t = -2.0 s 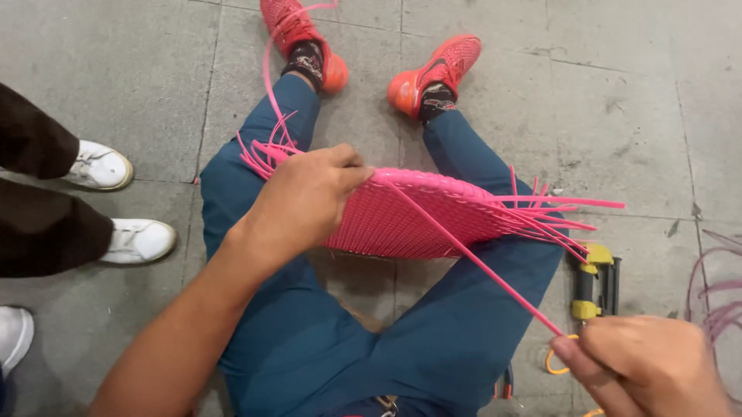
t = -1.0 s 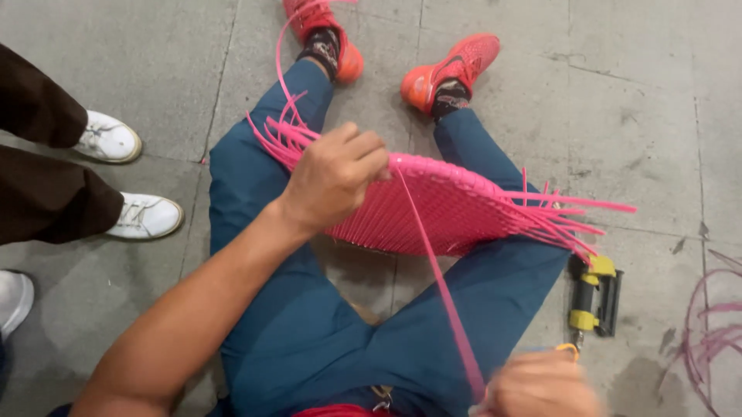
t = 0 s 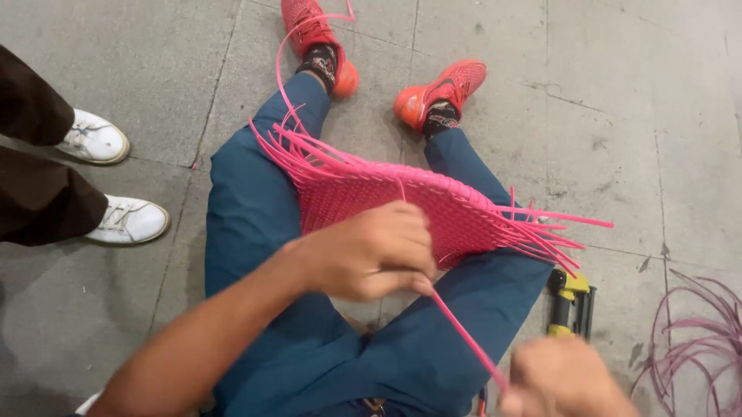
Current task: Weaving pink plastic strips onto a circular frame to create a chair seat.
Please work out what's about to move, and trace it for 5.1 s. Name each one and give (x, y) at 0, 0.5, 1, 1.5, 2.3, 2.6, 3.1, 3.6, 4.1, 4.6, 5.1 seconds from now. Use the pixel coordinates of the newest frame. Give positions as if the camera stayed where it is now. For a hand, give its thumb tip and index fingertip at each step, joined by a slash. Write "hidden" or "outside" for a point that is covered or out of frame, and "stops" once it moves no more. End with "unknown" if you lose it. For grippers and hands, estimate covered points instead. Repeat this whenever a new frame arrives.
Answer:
pink woven chair seat: (400, 212) (392, 205) (386, 201) (399, 204) (408, 210) (407, 212) (404, 220) (406, 214) (405, 212) (407, 213) (398, 210)
short pink plastic strip: (450, 315) (356, 186) (359, 189) (399, 172) (409, 173) (419, 171) (418, 177) (414, 167) (429, 180) (456, 227) (486, 275)
blue-handled metal weaving tool: hidden (520, 215) (462, 194) (454, 181) (444, 188) (447, 190) (431, 212) (433, 199) (455, 214) (469, 211) (484, 207)
left hand: (421, 292)/(421, 271) (323, 188)/(330, 205) (328, 186)/(331, 206) (397, 167)/(386, 161) (404, 151)/(397, 152) (409, 165)/(403, 161) (408, 160)/(408, 160) (409, 158)/(404, 155) (410, 164)/(400, 164) (383, 192)/(382, 184) (459, 278)/(454, 272)
right hand: (501, 392)/(525, 376) (453, 205)/(436, 166) (428, 192)/(450, 179) (462, 196)/(445, 172) (442, 190)/(452, 187) (442, 194)/(451, 199) (434, 218)/(436, 197) (430, 203)/(433, 192) (432, 202)/(443, 200) (493, 287)/(528, 306) (522, 320)/(536, 305)

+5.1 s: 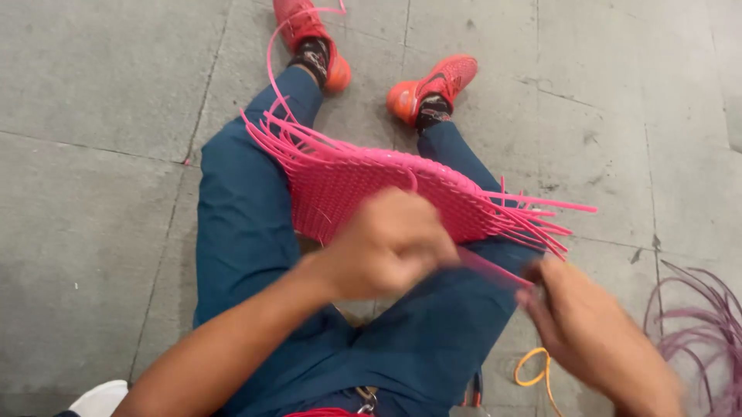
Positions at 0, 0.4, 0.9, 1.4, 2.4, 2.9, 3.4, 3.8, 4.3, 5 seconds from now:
pink woven chair seat: (387, 199) (388, 200) (389, 205) (396, 201) (402, 201) (386, 187) (388, 193) (388, 188) (397, 194) (397, 184)
short pink plastic strip: (475, 262) (403, 173) (402, 173) (409, 175) (460, 248) (453, 261) (398, 163) (437, 162) (436, 182) (471, 208)
blue-handled metal weaving tool: (473, 197) (485, 193) (449, 185) (490, 196) (521, 213) (474, 174) (463, 181) (473, 175) (466, 186) (523, 196)
left hand: (447, 263)/(443, 258) (379, 175)/(377, 177) (401, 167)/(384, 169) (412, 169)/(400, 168) (441, 251)/(432, 248) (440, 263)/(431, 258) (414, 159)/(399, 163) (435, 162)/(421, 165) (431, 201)/(415, 189) (449, 209)/(442, 209)
right hand: (513, 305)/(527, 291) (478, 216)/(458, 173) (447, 187)/(461, 178) (474, 197)/(490, 192) (516, 241)/(506, 204) (490, 189)/(466, 164) (474, 180)/(459, 165) (487, 184)/(457, 173) (447, 188)/(471, 202) (526, 202)/(523, 194)

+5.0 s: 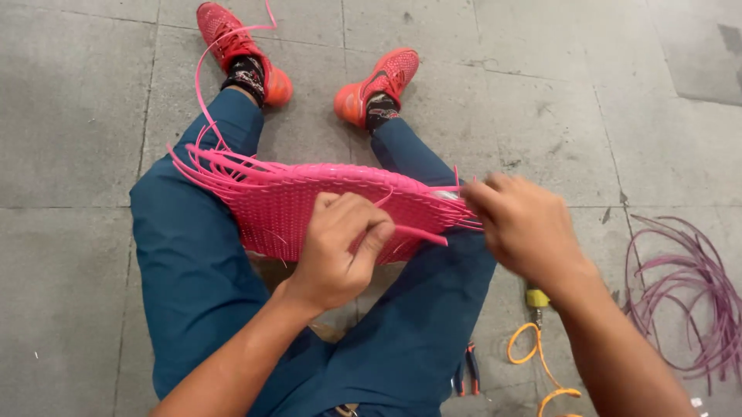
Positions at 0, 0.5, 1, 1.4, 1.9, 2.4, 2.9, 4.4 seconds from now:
pink woven chair seat: (336, 213) (328, 207) (338, 216) (335, 212) (327, 214) (337, 215) (355, 213) (357, 227)
short pink plastic strip: (406, 231) (396, 219) (376, 186) (394, 177) (403, 187) (475, 189) (486, 202) (486, 202)
long pink plastic strip: (197, 76) (197, 76) (197, 76) (197, 76) (197, 76) (197, 76) (197, 76) (36, 133)
blue-handled metal weaving tool: (470, 200) (425, 182) (424, 196) (432, 185) (416, 180) (551, 205) hidden hidden
red and blue cutting pliers: (467, 370) (467, 370) (467, 370) (467, 370) (467, 370) (467, 370) (463, 352) hidden
left hand: (393, 229)/(386, 231) (383, 224)/(375, 230) (385, 181)/(369, 186) (389, 183)/(376, 181) (395, 195)/(384, 193) (375, 199)/(385, 184) (310, 191)/(332, 173) (170, 170)/(163, 177)
right hand: (474, 206)/(470, 199) (434, 190)/(414, 179) (431, 195)/(413, 188) (435, 188)/(418, 177) (409, 188)/(416, 179) (526, 193)/(533, 184) (459, 353)/(472, 342) unknown

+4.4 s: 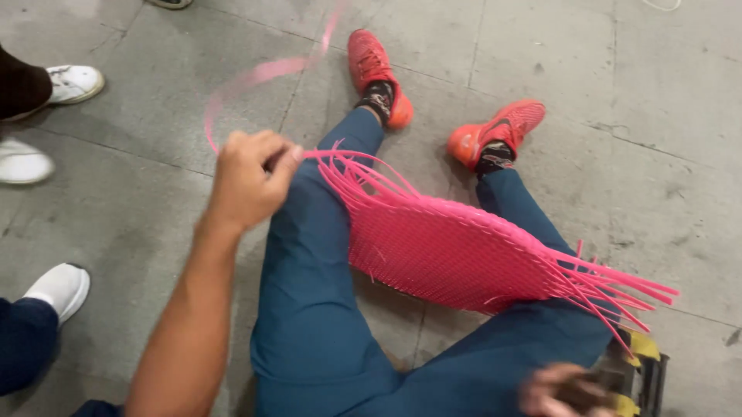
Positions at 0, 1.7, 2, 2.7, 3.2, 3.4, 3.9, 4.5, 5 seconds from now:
pink woven chair seat: (446, 253) (446, 253) (446, 253) (446, 253) (443, 248) (441, 244) (441, 239) (428, 237) (423, 245)
long pink plastic strip: (218, 104) (180, 87) (211, 127) (429, 138) (419, 140) (405, 142) (378, 125) (386, 85) (366, 116)
blue-handled metal weaving tool: hidden hidden hidden (544, 344) (513, 313) (532, 296) (571, 262) (595, 275) (554, 215)
left hand: (302, 155)/(293, 160) (72, 174)/(86, 179) (178, 165)/(188, 171) (446, 196)/(441, 197) (433, 207)/(434, 205) (417, 184)/(416, 186) (420, 159)/(407, 166) (402, 125)/(407, 119) (412, 156)/(416, 157)

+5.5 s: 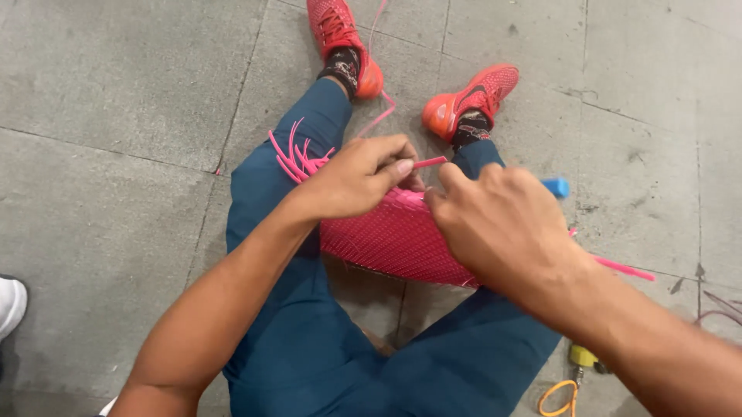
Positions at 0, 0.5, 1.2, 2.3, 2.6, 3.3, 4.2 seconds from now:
pink woven chair seat: (408, 237) (409, 240) (412, 246) (427, 241) (418, 241) stops
long pink plastic strip: (380, 116) (388, 107) (366, 96) (370, 106) (363, 115) (368, 106) (368, 112)
blue-handled metal weaving tool: (522, 190) (505, 207) (447, 212) (522, 224) (545, 228) (516, 218) (494, 226)
left hand: (410, 165)/(412, 170) (409, 153)/(404, 164) (411, 200)/(389, 198) (427, 181)/(427, 193) (432, 169)/(424, 175) (423, 157)/(415, 157) (427, 188)/(416, 185)
right hand: (455, 218)/(454, 210) (460, 219)/(433, 198) (459, 230)/(429, 207) (537, 245)/(512, 205) (476, 228)/(462, 198) (467, 213)/(449, 194) (461, 238)/(479, 220)

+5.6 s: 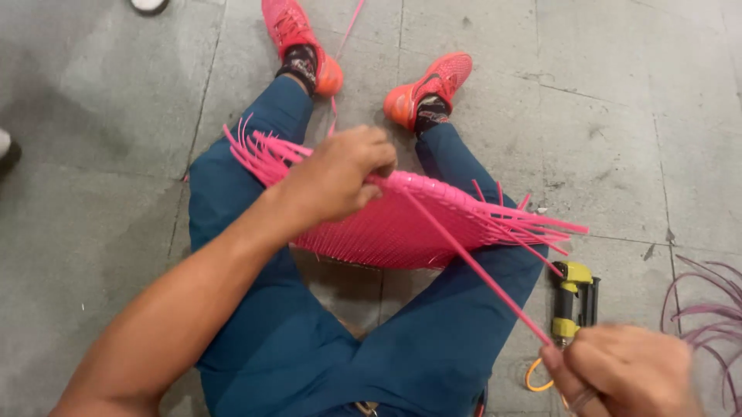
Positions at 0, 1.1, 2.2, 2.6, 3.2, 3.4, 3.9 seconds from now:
pink woven chair seat: (388, 221) (381, 212) (394, 215) (400, 216) (414, 211) stops
long pink plastic strip: (406, 195) (333, 116) (342, 112) (433, 205) (380, 111) (372, 110) (366, 113)
blue-handled metal weaving tool: (586, 396) (494, 205) (529, 320) (543, 365) (519, 211) (504, 206) (450, 194)
left hand: (377, 193)/(379, 174) (349, 173)/(341, 177) (395, 192)/(383, 190) (422, 224)/(423, 211) (400, 169)/(394, 168) (401, 173)/(388, 173) (417, 177)/(401, 176)
right hand: (549, 348)/(597, 374) (433, 202)/(417, 176) (426, 203)/(442, 209) (513, 341)/(559, 350) (460, 204)/(459, 181) (448, 198)/(443, 178) (453, 206)/(441, 190)

